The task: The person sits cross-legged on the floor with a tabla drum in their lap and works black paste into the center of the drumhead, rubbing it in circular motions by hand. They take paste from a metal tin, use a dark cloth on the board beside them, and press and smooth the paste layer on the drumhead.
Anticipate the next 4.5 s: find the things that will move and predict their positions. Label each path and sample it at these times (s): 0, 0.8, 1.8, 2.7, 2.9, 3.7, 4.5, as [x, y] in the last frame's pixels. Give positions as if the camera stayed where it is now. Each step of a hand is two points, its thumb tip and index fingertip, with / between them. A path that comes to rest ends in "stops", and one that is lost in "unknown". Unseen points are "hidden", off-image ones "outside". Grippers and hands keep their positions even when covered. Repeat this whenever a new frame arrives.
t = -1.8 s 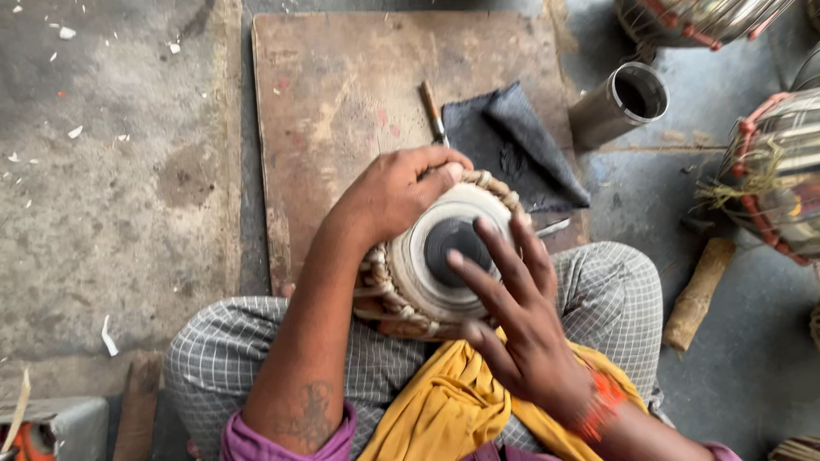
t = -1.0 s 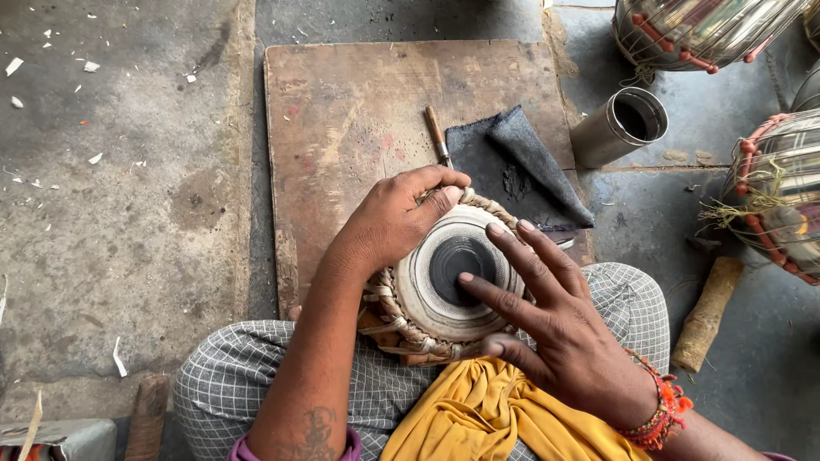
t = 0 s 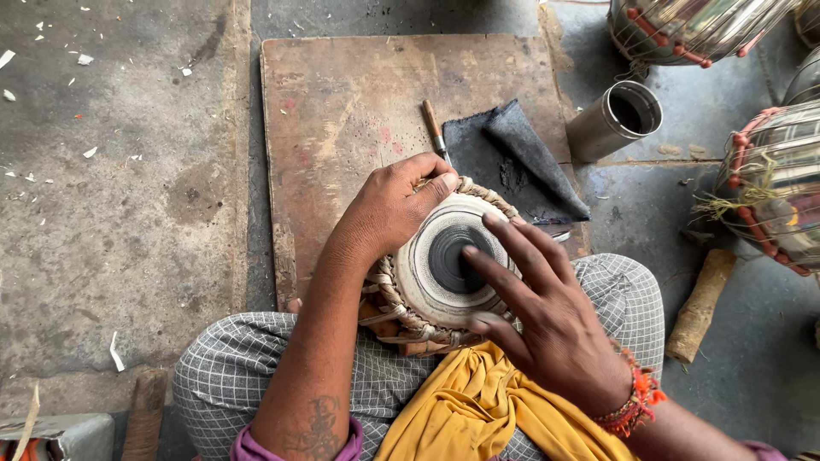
left hand: [454, 177]/[450, 181] [456, 179]/[462, 173] [451, 184]/[453, 183] [455, 178]/[457, 177] [455, 180]/[457, 178] [460, 187]/[463, 180] [448, 189]/[427, 201]
right hand: [464, 324]/[464, 252] [505, 307]/[489, 240] [472, 307]/[468, 249] [470, 330]/[455, 261] [471, 320]/[453, 254] [492, 331]/[479, 261] [495, 305]/[487, 251]

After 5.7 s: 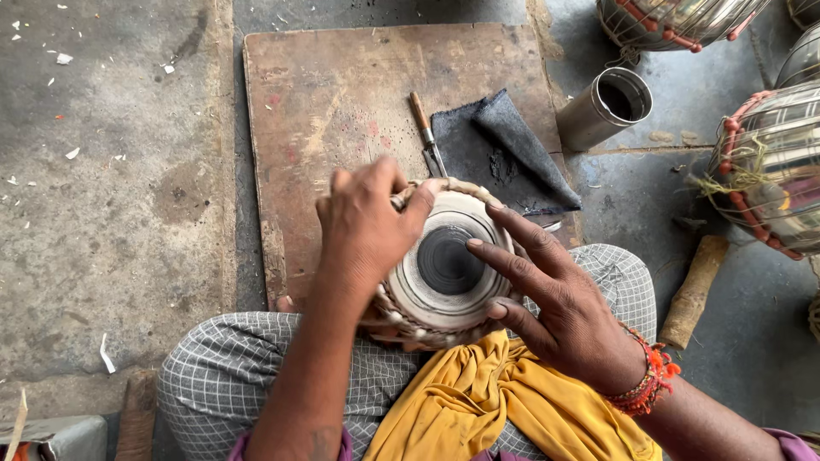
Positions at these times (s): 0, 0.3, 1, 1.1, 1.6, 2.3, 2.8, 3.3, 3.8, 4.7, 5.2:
left hand: [431, 189]/[400, 190] [449, 183]/[448, 172] [410, 163]/[383, 160] [432, 168]/[412, 154] [443, 174]/[427, 157] [443, 176]/[449, 165] [440, 171]/[450, 161] [420, 165]/[404, 164] [434, 160]/[435, 155] [437, 174]/[445, 167] [432, 173]/[424, 169]
right hand: [475, 309]/[463, 242] [460, 342]/[444, 263] [479, 308]/[477, 235] [475, 308]/[471, 235] [480, 307]/[481, 226] [458, 341]/[448, 258] [456, 327]/[444, 254] [483, 309]/[473, 233] [482, 312]/[481, 231] [466, 315]/[445, 248] [457, 311]/[461, 237]

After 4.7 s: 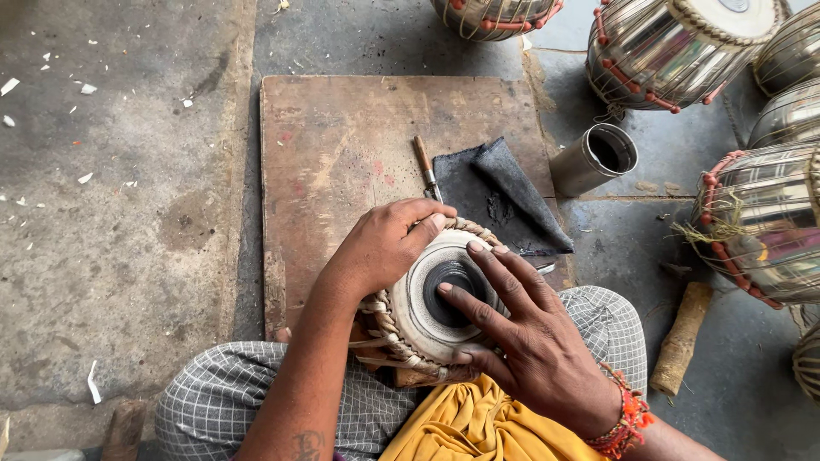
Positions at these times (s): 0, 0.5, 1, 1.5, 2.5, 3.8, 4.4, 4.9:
left hand: [442, 220]/[448, 213] [436, 218]/[428, 213] [452, 214]/[453, 206] [440, 205]/[424, 204] [443, 213]/[447, 216] [425, 223]/[413, 226] [446, 229]/[446, 218] [435, 224]/[424, 228]
right hand: [466, 357]/[448, 291] [459, 353]/[464, 282] [483, 308]/[493, 245] [496, 328]/[502, 262] [455, 339]/[446, 272] [452, 368]/[451, 292] [444, 362]/[435, 290] [461, 360]/[457, 294]

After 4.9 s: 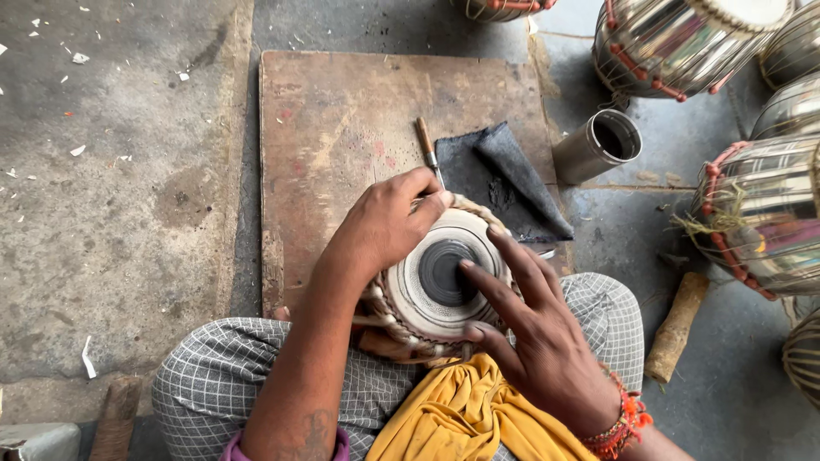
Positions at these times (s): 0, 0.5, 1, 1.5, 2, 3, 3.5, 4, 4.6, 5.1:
left hand: [443, 196]/[431, 201] [460, 206]/[460, 189] [446, 197]/[451, 190] [446, 193]/[417, 186] [459, 202]/[457, 187] [455, 197]/[455, 185] [447, 198]/[451, 187] [438, 201]/[437, 186] [427, 191]/[419, 187] [431, 197]/[435, 192]
right hand: [468, 331]/[466, 264] [466, 351]/[454, 274] [462, 329]/[459, 260] [479, 340]/[475, 267] [463, 331]/[459, 261] [466, 333]/[460, 267] [464, 333]/[467, 266] [465, 361]/[464, 276] [465, 342]/[465, 266] [467, 355]/[470, 271]

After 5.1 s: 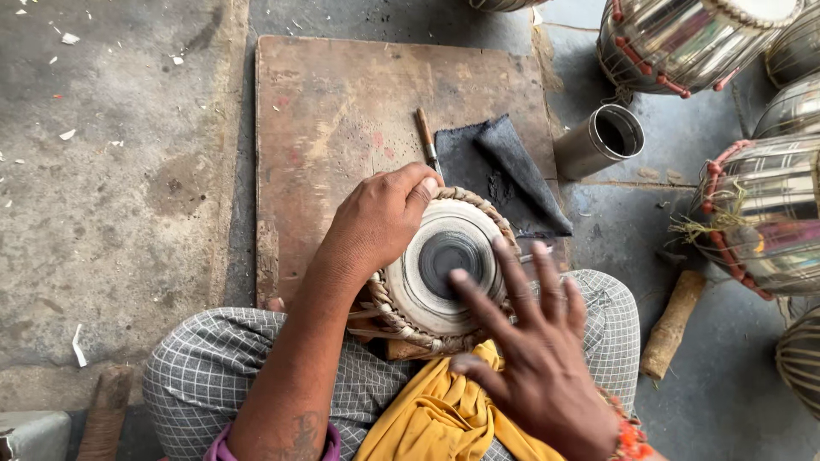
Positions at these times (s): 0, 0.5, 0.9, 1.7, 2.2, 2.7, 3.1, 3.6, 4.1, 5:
left hand: [427, 188]/[431, 182] [433, 187]/[434, 178] [421, 180]/[414, 187] [443, 180]/[440, 181] [436, 184]/[433, 181] [426, 183]/[418, 180] [451, 185]/[445, 165] [435, 189]/[426, 186] [443, 195]/[444, 186] [438, 192]/[448, 178]
right hand: [459, 350]/[464, 264] [445, 344]/[442, 265] [451, 333]/[454, 256] [457, 336]/[453, 256] [447, 343]/[443, 266] [448, 339]/[453, 257] [453, 328]/[449, 260] [454, 327]/[463, 251] [454, 326]/[456, 256] [454, 327]/[445, 261]

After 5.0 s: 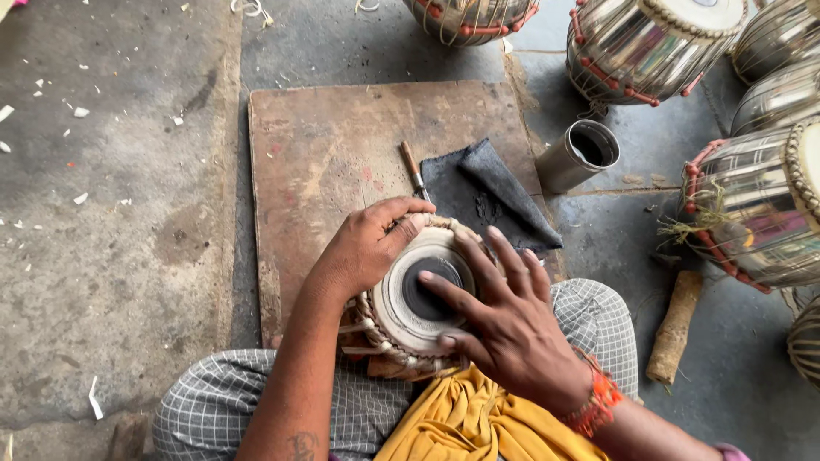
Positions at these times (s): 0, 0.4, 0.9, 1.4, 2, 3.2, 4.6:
left hand: [419, 221]/[428, 207] [411, 214]/[411, 205] [427, 223]/[427, 220] [420, 220]/[404, 216] [433, 227]/[430, 209] [443, 220]/[440, 202] [419, 223]/[421, 212]
right hand: [442, 349]/[429, 286] [445, 349]/[441, 280] [443, 355]/[434, 287] [445, 343]/[435, 284] [451, 353]/[443, 290] [447, 381]/[437, 301] [445, 355]/[444, 285]

